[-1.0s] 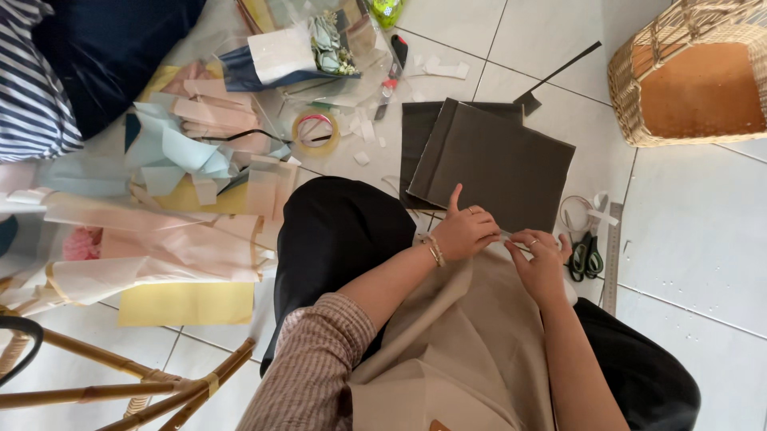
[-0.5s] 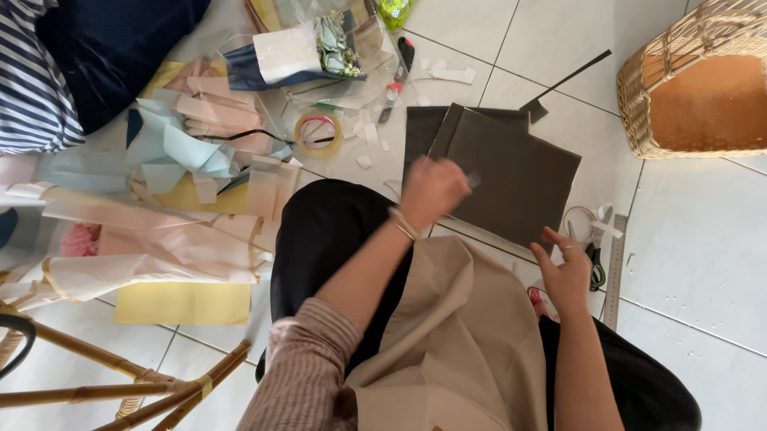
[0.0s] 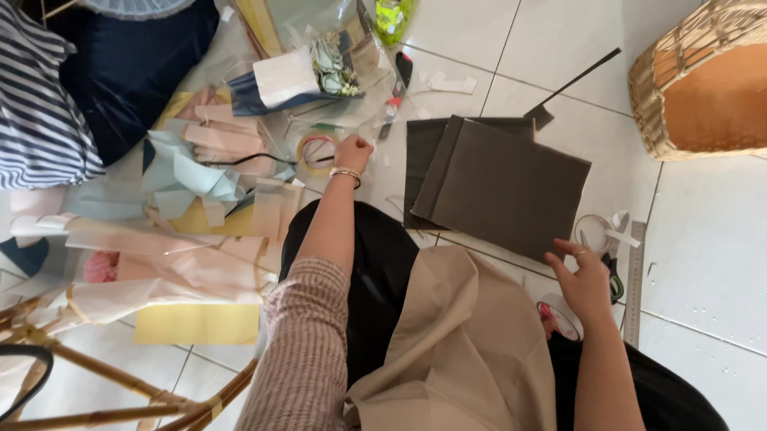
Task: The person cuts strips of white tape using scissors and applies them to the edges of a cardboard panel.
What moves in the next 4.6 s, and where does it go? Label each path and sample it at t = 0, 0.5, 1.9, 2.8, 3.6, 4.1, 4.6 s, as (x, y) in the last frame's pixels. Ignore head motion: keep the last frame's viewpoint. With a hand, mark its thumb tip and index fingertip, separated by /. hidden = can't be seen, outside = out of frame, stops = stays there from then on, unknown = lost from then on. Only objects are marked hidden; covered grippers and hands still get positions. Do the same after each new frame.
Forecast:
black-covered white foam panel: (508, 188) (508, 188) (507, 190) (533, 196) (518, 220) (493, 223) (519, 226)
left hand: (373, 148)/(368, 148) (366, 149)/(362, 146) (439, 193)/(420, 180) (426, 175)/(424, 153) (268, 226)/(267, 143) (583, 311)/(589, 293) (591, 306)/(607, 298)
right hand: (545, 257)/(554, 243) (539, 254)/(548, 242) (546, 229)/(574, 230) (586, 246)/(603, 222) (593, 259)/(611, 237) (561, 265)/(578, 246) (574, 270)/(585, 255)

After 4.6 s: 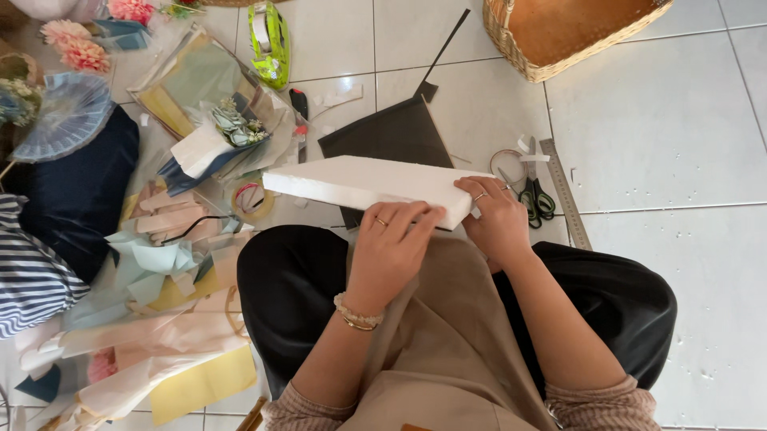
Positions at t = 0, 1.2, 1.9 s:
black-covered white foam panel: (381, 187) (405, 171) (406, 166)
left hand: (434, 223)/(441, 211) (425, 237)/(430, 223) (429, 242)/(429, 244)
right hand: (463, 205)/(459, 188) (481, 196)/(473, 184) (487, 194)/(476, 182)

